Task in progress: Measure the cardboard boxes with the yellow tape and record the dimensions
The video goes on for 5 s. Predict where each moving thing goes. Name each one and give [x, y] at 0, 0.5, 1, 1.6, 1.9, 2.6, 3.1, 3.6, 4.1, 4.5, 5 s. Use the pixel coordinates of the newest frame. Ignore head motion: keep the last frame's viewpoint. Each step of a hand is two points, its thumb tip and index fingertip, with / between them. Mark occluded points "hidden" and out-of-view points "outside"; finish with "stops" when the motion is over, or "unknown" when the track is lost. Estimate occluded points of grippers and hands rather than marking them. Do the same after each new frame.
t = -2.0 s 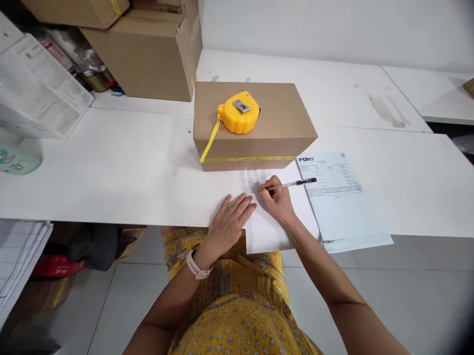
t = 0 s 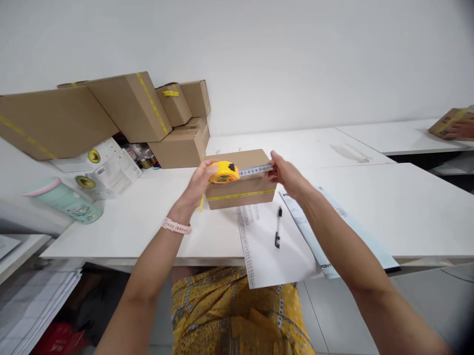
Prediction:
yellow tape measure: [224, 173] [185, 167] [187, 168] [241, 224] [251, 203] [255, 202] [216, 211] [199, 187] [246, 219] [247, 218] [252, 219]
cardboard box with yellow tape stripe: [239, 181] [239, 181] [239, 181] [239, 181] [239, 181] [239, 181] [239, 181] [242, 175] [242, 164] stops
left hand: [218, 165]/[218, 163] [183, 158]/[188, 161] [185, 160]/[191, 162] [239, 220]/[246, 211] [248, 189]/[254, 194] [254, 190]/[257, 196] [223, 215]/[210, 195] [201, 186]/[198, 177] [250, 222]/[247, 206] [250, 219]/[247, 206] [257, 221]/[251, 207]
right hand: [269, 149]/[267, 169] [266, 158]/[271, 163] [262, 157]/[268, 166] [246, 142]/[250, 150] [239, 147]/[243, 152] [239, 148]/[243, 154] [272, 133]/[268, 142] [266, 150]/[270, 153] [263, 137]/[260, 144] [261, 138]/[253, 136] [256, 142]/[244, 140]

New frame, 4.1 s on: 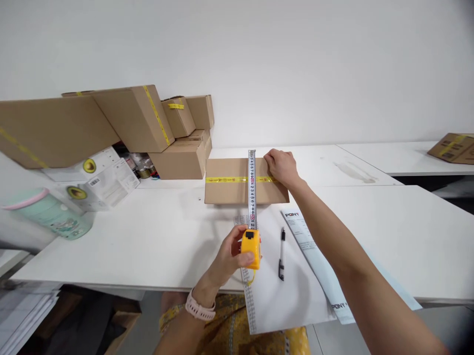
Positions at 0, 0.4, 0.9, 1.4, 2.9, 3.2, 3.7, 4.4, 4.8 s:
yellow tape measure: [250, 248] [252, 246] [256, 246] [250, 253] [211, 212] [223, 181] stops
black and clear pen: [282, 253] [282, 253] [282, 253] [282, 253] [282, 251] [290, 255] [295, 258] [276, 241] [273, 243]
cardboard box with yellow tape stripe: [246, 181] [245, 181] [245, 181] [245, 183] [244, 193] stops
left hand: [257, 256]/[252, 232] [256, 251]/[251, 231] [263, 251]/[255, 232] [255, 266]/[247, 233] [224, 229]/[202, 198] [229, 189]/[225, 172] [255, 285]/[252, 256] [241, 283]/[249, 261] [239, 284]/[249, 263]
right hand: [269, 155]/[265, 162] [267, 156]/[258, 153] [262, 159]/[249, 156] [252, 162]/[255, 161] [274, 246]/[285, 238] [290, 249]/[284, 239] [285, 242]/[282, 256] [246, 241]/[257, 249] [246, 243]/[256, 251]

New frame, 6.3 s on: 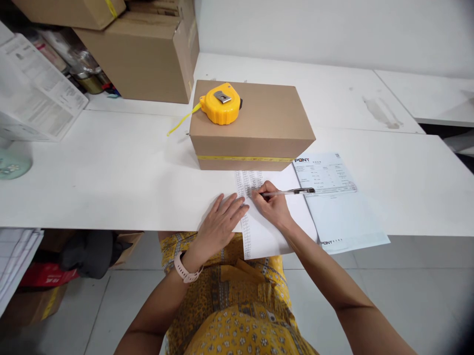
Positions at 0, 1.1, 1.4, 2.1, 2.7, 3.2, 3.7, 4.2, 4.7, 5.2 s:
yellow tape measure: [222, 104] [222, 104] [222, 104] [222, 104] [222, 104] [222, 104] [222, 104] [222, 104] [229, 113] [255, 194]
black and clear pen: [284, 192] [285, 190] [285, 189] [286, 188] [285, 188] [285, 188] [303, 208] [299, 209] stops
left hand: [236, 225]/[248, 208] [236, 224]/[247, 208] [237, 225]/[247, 208] [236, 225]/[247, 208] [236, 224]/[247, 208] [235, 225]/[247, 208] [237, 225]/[248, 209] [229, 155]/[222, 124] [247, 132]/[231, 99] [271, 210]/[260, 162]
right hand: [251, 192]/[261, 198] [252, 191]/[261, 196] [252, 191]/[261, 195] [253, 191]/[263, 196] [254, 191]/[262, 196] [254, 192]/[263, 196] [287, 185]/[283, 184] [305, 190]/[292, 178] [310, 187]/[301, 176] [295, 174]/[276, 194]

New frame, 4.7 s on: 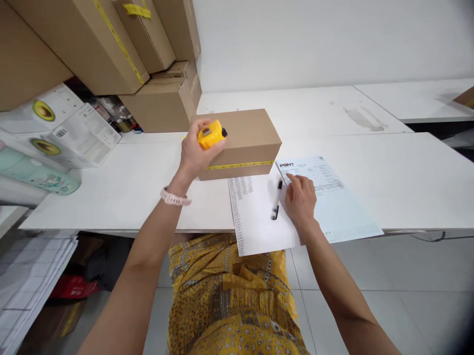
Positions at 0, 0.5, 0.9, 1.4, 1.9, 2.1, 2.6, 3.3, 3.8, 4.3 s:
yellow tape measure: [212, 134] [229, 186] [163, 134] [167, 133] [167, 125] [165, 127] [162, 128] [219, 195] [240, 174] [238, 173]
left hand: [225, 145]/[212, 125] [239, 195]/[232, 163] [170, 132]/[175, 129] [171, 126]/[176, 129] [171, 115]/[177, 120] [170, 118]/[175, 124] [167, 119]/[173, 128] [218, 181]/[225, 182] [240, 147]/[245, 160] [239, 145]/[245, 161]
right hand: [293, 187]/[284, 178] [249, 167]/[248, 187] [293, 99]/[293, 116] [262, 120]/[268, 128] [261, 120]/[266, 129] [260, 120]/[266, 130] [261, 121]/[266, 133] [230, 94]/[234, 108] [223, 105]/[230, 111] [225, 108]/[230, 115]

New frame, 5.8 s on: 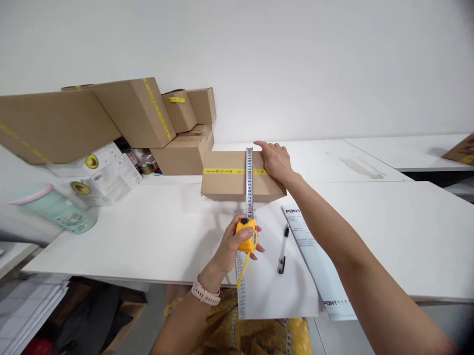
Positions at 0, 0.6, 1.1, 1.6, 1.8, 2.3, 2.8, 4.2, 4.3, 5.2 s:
yellow tape measure: [247, 235] [248, 239] [237, 268] [239, 287] [243, 320] [235, 307] [228, 170] stops
black and clear pen: [284, 248] [284, 248] [284, 248] [284, 248] [284, 248] [284, 248] [288, 252] [273, 231] stops
cardboard box with yellow tape stripe: [244, 177] [244, 176] [245, 186] stops
left hand: [255, 228]/[249, 221] [259, 235]/[252, 225] [246, 277]/[239, 251] [249, 309]/[242, 265] outside/[251, 297] [247, 330]/[224, 264] [235, 178]/[228, 153] [247, 258]/[246, 230] [247, 256]/[247, 231] unknown
right hand: [265, 152]/[255, 144] [257, 155]/[248, 149] [253, 168]/[258, 164] [280, 195]/[274, 182] [334, 202]/[313, 190] [261, 278]/[253, 269] [285, 245]/[283, 235] [252, 231]/[260, 236] stops

